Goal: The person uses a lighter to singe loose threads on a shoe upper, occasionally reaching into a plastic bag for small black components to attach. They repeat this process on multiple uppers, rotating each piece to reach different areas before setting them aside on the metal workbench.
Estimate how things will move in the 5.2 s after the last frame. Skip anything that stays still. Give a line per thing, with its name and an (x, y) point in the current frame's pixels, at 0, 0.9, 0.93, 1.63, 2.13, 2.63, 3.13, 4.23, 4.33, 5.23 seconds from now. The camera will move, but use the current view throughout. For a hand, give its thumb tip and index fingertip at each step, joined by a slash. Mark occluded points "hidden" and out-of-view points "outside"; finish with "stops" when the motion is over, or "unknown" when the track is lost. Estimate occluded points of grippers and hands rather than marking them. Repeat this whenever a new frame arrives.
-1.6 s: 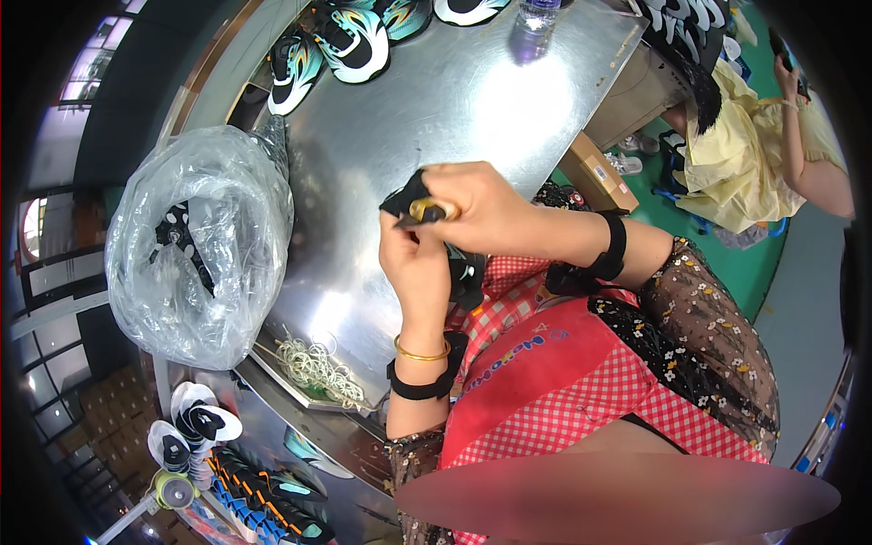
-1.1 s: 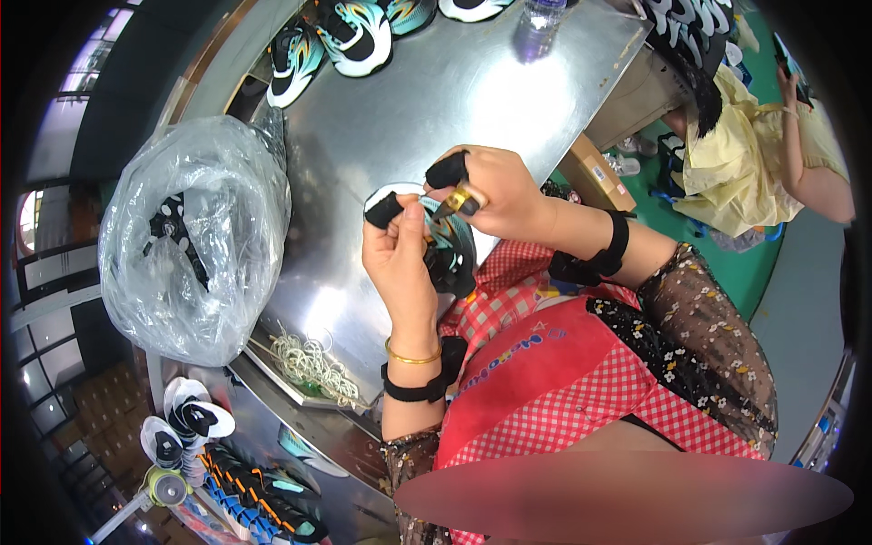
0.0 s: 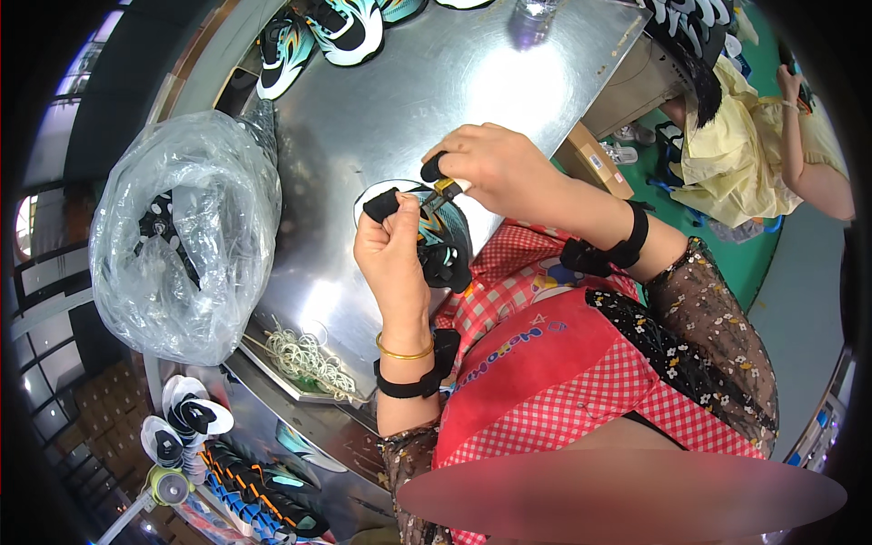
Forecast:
yellow-handled pliers: (444, 189) (446, 130) (448, 131) (395, 168) (444, 160) (440, 223) (446, 230) (459, 207) (459, 234) (422, 206)
black, white and teal sneaker: (433, 237) (437, 246) (437, 244) (421, 228) (403, 219) (395, 217) (395, 217) (421, 214) (431, 231) (452, 249)
small black lacing dial: hidden hidden hidden (371, 198) (387, 216) (438, 238) (446, 246) (382, 216) (373, 202) (383, 191)
left hand: (409, 199)/(407, 196) (407, 204)/(423, 206) (400, 203)/(419, 205) (367, 195)/(422, 194) (391, 214)/(439, 240) (439, 239)/(456, 276) (451, 249)/(461, 286) (399, 214)/(396, 203) (382, 198)/(385, 201) (389, 195)/(401, 190)
right hand: (458, 174)/(451, 172) (456, 130)/(456, 125) (457, 131)/(458, 125) (401, 162)/(400, 151) (424, 189)/(439, 156) (432, 201)/(452, 208) (439, 211)/(458, 216) (438, 245)/(448, 242) (437, 269)/(458, 254) (426, 211)/(419, 190)

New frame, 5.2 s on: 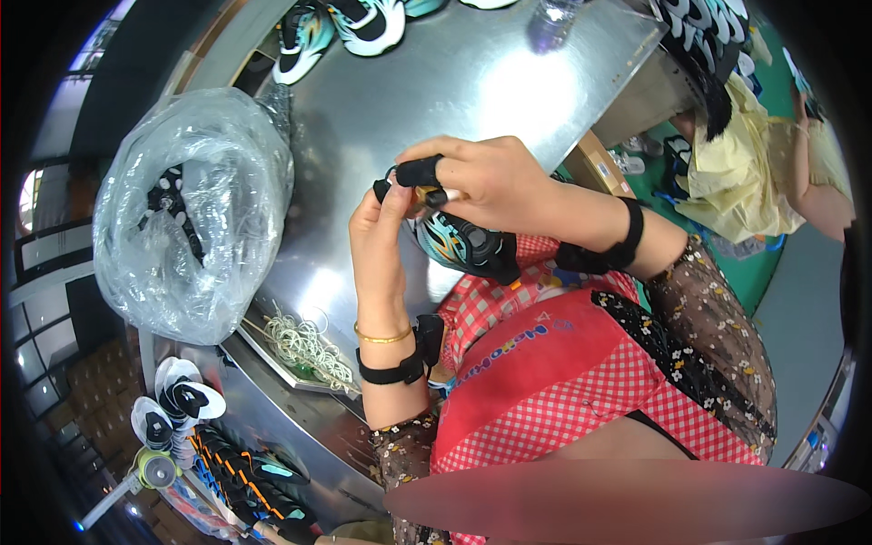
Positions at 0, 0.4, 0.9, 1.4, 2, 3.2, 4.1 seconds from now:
yellow-handled pliers: (433, 193) (503, 148) (491, 172) (489, 182) (478, 177) (453, 102) (415, 167)
black, white and teal sneaker: (461, 238) (483, 228) (490, 236) (471, 226) (436, 223) hidden hidden
black, white and teal sneaker: hidden hidden (413, 88) (413, 88) (413, 88) (401, 97) (382, 217)
small black lacing dial: (395, 177) (472, 154) (467, 184) (468, 191) (444, 194) hidden hidden
left hand: (400, 181)/(412, 178) (499, 268)/(479, 219) (514, 288)/(488, 243) (494, 256)/(489, 249) (427, 246)/(416, 235) (196, 261)/(176, 244) (341, 217)/(333, 199)
right hand: (436, 199)/(432, 177) (478, 165)/(475, 146) (475, 193)/(475, 177) (479, 198)/(484, 182) (459, 200)/(477, 190) (458, 105)/(466, 93) (385, 189)/(391, 168)

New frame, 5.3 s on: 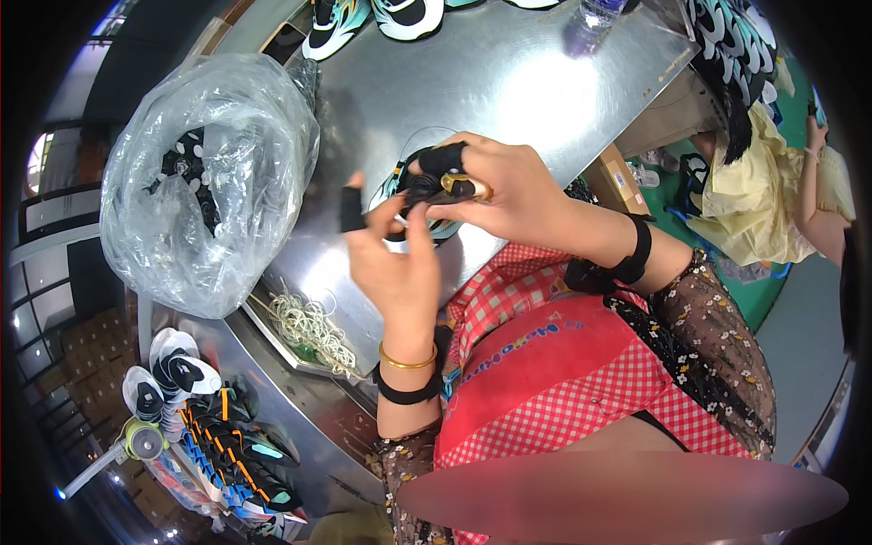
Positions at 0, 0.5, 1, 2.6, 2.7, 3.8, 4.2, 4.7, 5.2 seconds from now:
yellow-handled pliers: (463, 187) (479, 163) (505, 164) (489, 185) (489, 185) (487, 189) (489, 185) (481, 166) (468, 199)
black, white and teal sneaker: (416, 198) (415, 194) (460, 193) stops
small black lacing dial: (421, 195) (392, 186) (447, 194) (434, 198) (434, 198) (442, 197) (418, 195) (423, 190) (424, 191)
left hand: (421, 208)/(367, 178) (392, 189)/(380, 179) (446, 198)/(440, 179) (432, 199)/(415, 175) (432, 198)/(415, 174) (439, 197)/(426, 170) (423, 199)/(410, 173) (427, 195)/(406, 171) (420, 190)/(404, 164)
right hand: (434, 212)/(448, 180) (465, 180)/(451, 169) (479, 175)/(491, 157) (458, 208)/(463, 196) (459, 209)/(461, 196) (462, 211)/(473, 196) (458, 214)/(474, 180) (448, 184)/(461, 179) (447, 213)/(466, 197)

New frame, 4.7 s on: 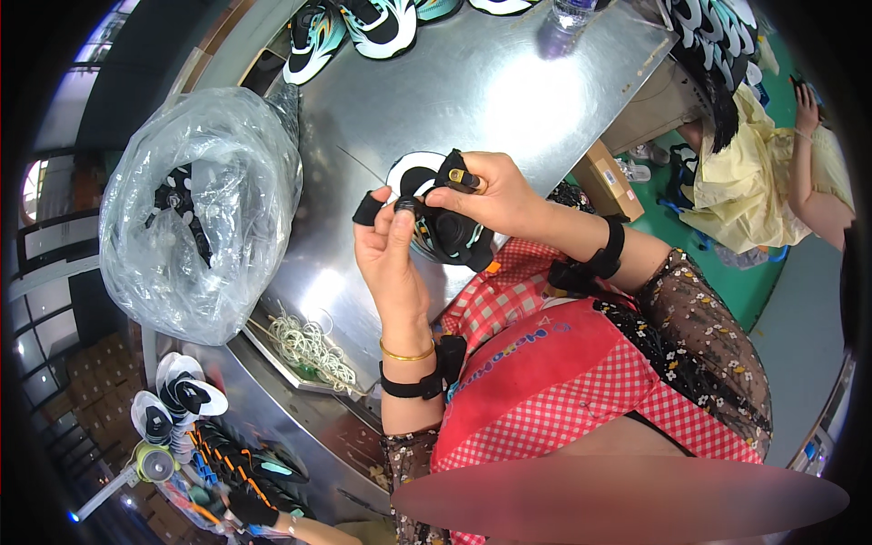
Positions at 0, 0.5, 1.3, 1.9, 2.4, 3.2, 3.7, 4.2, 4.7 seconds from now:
yellow-handled pliers: (463, 180) (452, 213) (453, 181) (464, 159) (477, 169) (452, 180) (478, 124) (489, 160) (481, 169)
black, white and teal sneaker: (439, 211) (439, 211) (439, 211) (439, 211) (439, 211) (439, 211) (449, 230) (444, 238) (444, 234)
left hand: (411, 212)/(390, 189) (404, 208)/(389, 183) (435, 212)/(400, 183) (433, 197)/(420, 183) (417, 192)/(418, 188) (434, 200)/(430, 196) (410, 206)/(421, 204) (425, 196)/(420, 194) (419, 192)/(418, 187)
right hand: (431, 200)/(444, 194) (433, 228)/(451, 211) (425, 199)/(432, 163) (428, 175)/(442, 173) (444, 193)/(442, 184) (467, 173)/(468, 166) (470, 147)/(482, 139) (464, 164)/(473, 153) (454, 188)/(455, 174)

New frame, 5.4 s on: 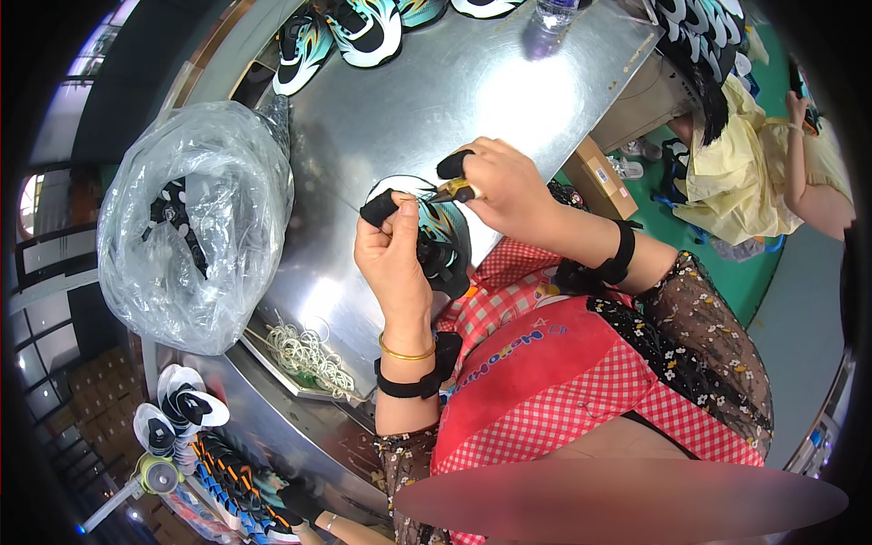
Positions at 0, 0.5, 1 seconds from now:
yellow-handled pliers: (455, 191) (449, 188) (467, 153)
black, white and teal sneaker: (431, 234) (437, 232) (442, 248)
left hand: (409, 203)/(405, 199) (429, 206)/(425, 205) (423, 219)/(436, 216)
right hand: (454, 192)/(456, 180) (465, 175)/(460, 170) (478, 147)/(477, 143)

